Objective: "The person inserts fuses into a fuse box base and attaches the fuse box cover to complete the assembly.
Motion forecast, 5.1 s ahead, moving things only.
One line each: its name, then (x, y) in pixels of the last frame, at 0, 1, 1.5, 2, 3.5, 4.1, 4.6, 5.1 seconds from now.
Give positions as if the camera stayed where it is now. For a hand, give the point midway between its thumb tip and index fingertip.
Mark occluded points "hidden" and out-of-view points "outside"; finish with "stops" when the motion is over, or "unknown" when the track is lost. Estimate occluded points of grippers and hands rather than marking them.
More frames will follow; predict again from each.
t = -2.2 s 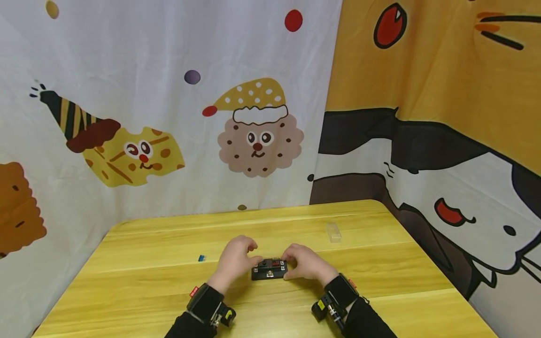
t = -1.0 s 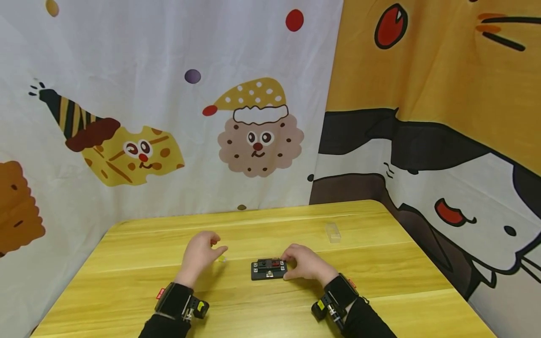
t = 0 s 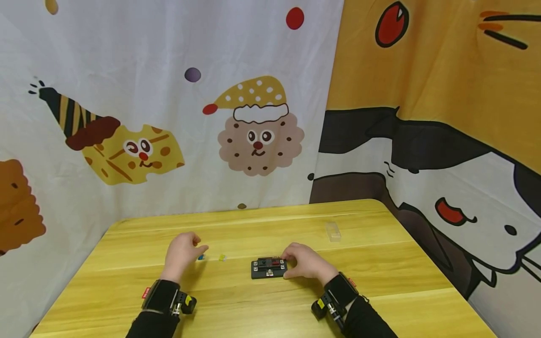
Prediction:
blue blade fuse: (200, 257) (202, 257) hidden hidden hidden hidden (235, 248) (248, 250)
left hand: (204, 247) (200, 257) (200, 259) (201, 260) (204, 256) (221, 248) (236, 251) (250, 253)

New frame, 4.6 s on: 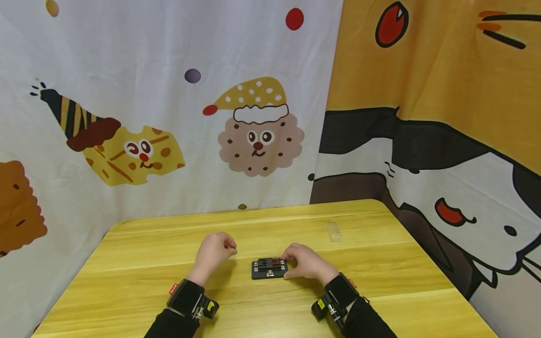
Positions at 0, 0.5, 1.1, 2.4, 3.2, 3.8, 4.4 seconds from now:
blue blade fuse: (235, 249) (249, 251) (257, 255) (263, 257) hidden hidden hidden
left hand: (237, 251) (251, 253) (259, 256) (266, 259) stops

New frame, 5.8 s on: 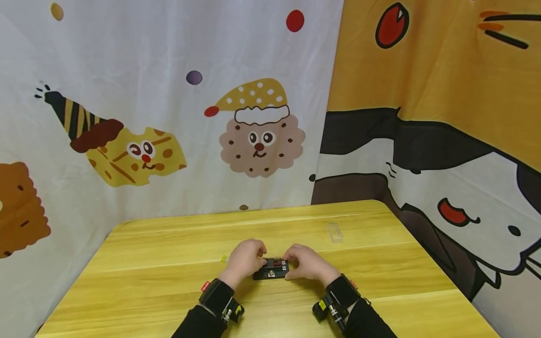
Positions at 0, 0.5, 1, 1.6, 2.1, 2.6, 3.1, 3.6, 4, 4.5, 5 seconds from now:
left hand: (267, 260) (253, 256) (238, 252) (229, 252) (223, 257) (225, 260) (226, 260) (226, 260) (226, 259) stops

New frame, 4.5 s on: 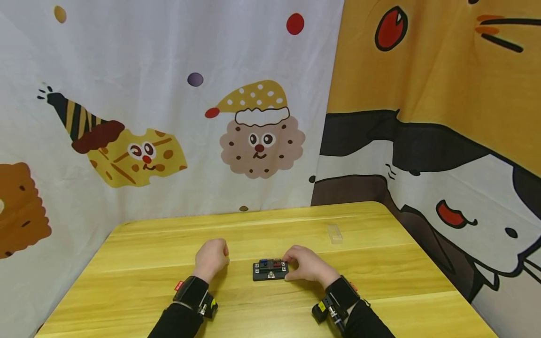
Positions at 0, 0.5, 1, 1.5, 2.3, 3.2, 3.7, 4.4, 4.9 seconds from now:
yellow blade fuse: hidden hidden (236, 254) (243, 253) (257, 259) hidden hidden hidden hidden
left hand: (227, 261) (230, 259) (237, 254) (244, 254) (260, 261) (267, 266) stops

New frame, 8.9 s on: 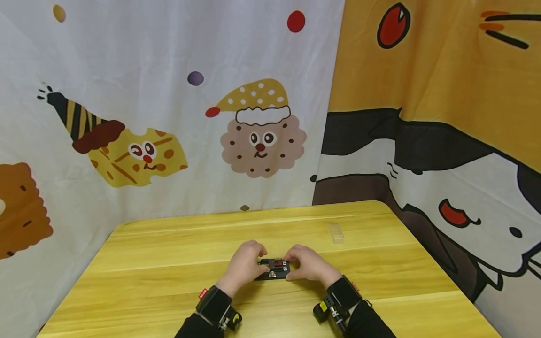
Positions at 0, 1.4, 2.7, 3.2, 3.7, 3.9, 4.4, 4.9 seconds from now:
left hand: (270, 264) (261, 275) stops
right hand: (288, 272) (288, 271) (287, 269) (292, 262) (307, 252) (314, 245) (328, 237) (336, 236)

